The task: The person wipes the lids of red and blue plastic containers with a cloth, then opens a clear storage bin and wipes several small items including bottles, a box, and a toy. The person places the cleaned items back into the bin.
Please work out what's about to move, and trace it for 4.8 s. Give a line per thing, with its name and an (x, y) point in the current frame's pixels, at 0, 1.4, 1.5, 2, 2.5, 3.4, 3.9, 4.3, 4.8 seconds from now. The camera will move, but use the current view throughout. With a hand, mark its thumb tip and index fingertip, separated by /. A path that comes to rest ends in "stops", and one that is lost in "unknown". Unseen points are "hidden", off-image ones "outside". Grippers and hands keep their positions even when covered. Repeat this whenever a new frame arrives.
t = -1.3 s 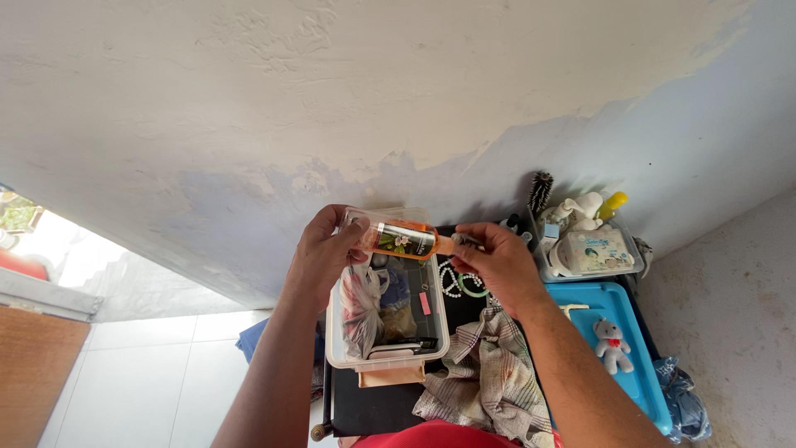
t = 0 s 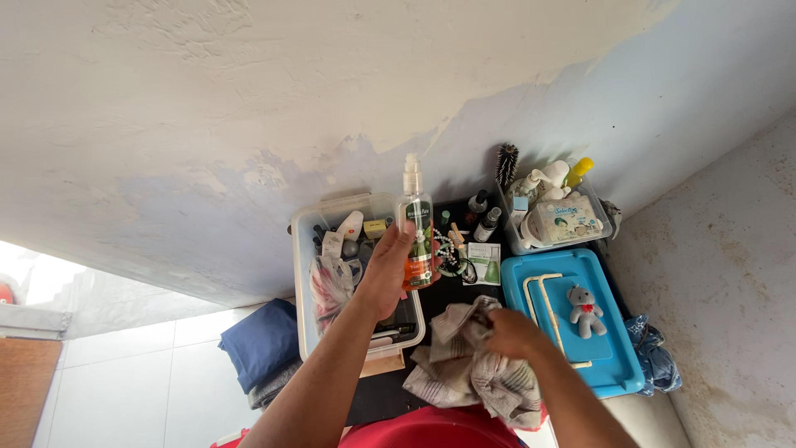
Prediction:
spray bottle with orange liquid: (417, 234) (434, 218) (412, 205) (448, 223) (444, 209) (426, 199) (420, 199) (437, 208) (435, 202)
gray plaid cloth: (473, 363) (508, 189) (545, 174) (471, 142) (484, 192) (457, 221) (472, 208) (476, 174) (476, 182)
left hand: (408, 225)/(427, 227) (433, 232)/(427, 225) (430, 221)/(417, 191) (431, 207)/(430, 171) (453, 216)/(442, 187) (431, 198)/(416, 156) (435, 187)/(423, 178) (438, 199)/(445, 176) (436, 199)/(439, 174)
right hand: (477, 348)/(490, 329) (521, 179)/(532, 170) (545, 168)/(567, 151) (488, 183)/(473, 157) (490, 202)/(491, 169) (457, 226)/(461, 190) (459, 231)/(467, 198) (458, 204)/(470, 171) (462, 215)/(469, 185)

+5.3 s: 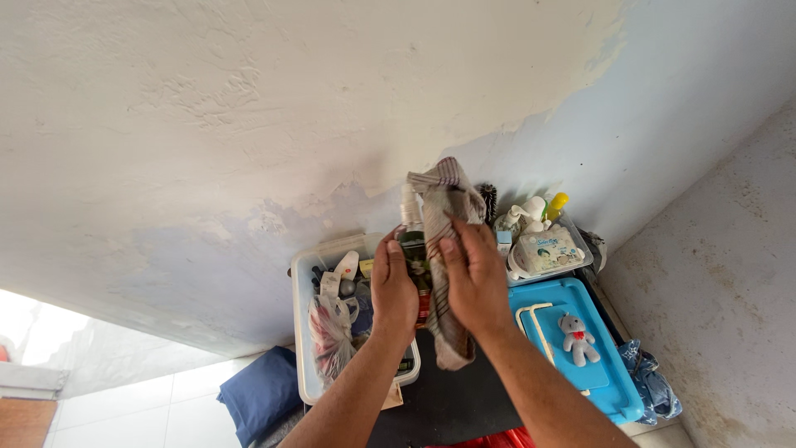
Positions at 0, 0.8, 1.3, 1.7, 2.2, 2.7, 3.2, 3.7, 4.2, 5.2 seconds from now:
spray bottle with orange liquid: (415, 255) (404, 263) (422, 272) (414, 247) (441, 230) (431, 239) (417, 235) (417, 235) (417, 235) hidden
gray plaid cloth: (448, 236) (442, 300) (465, 291) (470, 363) (487, 371) (487, 371) (487, 371) (487, 371) (487, 371) (429, 243)
small white box: (328, 284) (328, 284) (328, 284) (328, 284) (328, 284) (328, 284) (328, 284) (330, 270) (332, 255) (417, 233)
left hand: (394, 245)/(409, 237) (392, 228)/(405, 213) (432, 246)/(421, 240) (426, 242)/(410, 230) (437, 238)/(434, 220) (369, 279)/(359, 269) (326, 310)/(317, 300) (349, 280)/(348, 275) (341, 263)/(326, 251) (391, 217)/(421, 215)
right hand: (447, 239)/(448, 218) (438, 273)/(432, 262) (460, 277)/(459, 268) (475, 373)/(473, 361) (436, 231)/(435, 210) (427, 227)/(428, 215) (432, 238)/(434, 218) (410, 285)/(411, 265) (457, 320)/(465, 298) (438, 200)/(441, 191)

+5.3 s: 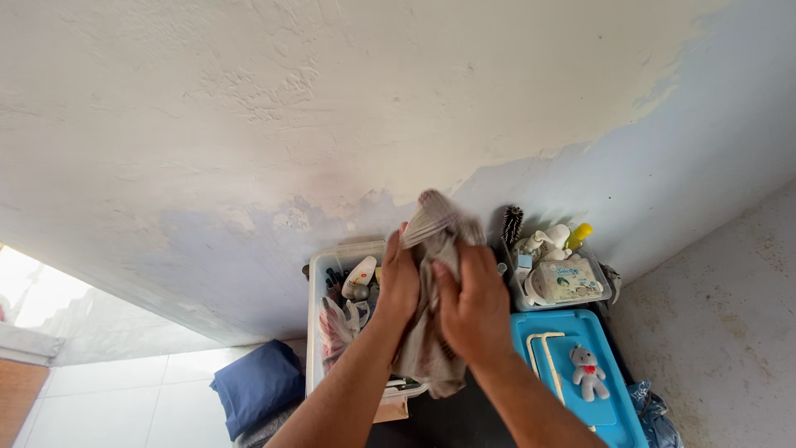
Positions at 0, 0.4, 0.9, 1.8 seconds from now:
gray plaid cloth: (433, 286) (460, 270) (448, 288) (445, 296)
left hand: (408, 225)/(428, 225) (429, 238)/(443, 223) (432, 244)/(426, 220) (438, 260)/(427, 227)
right hand: (443, 257)/(453, 243) (467, 238)/(477, 224) (459, 257)/(470, 247) (455, 266)/(470, 256)

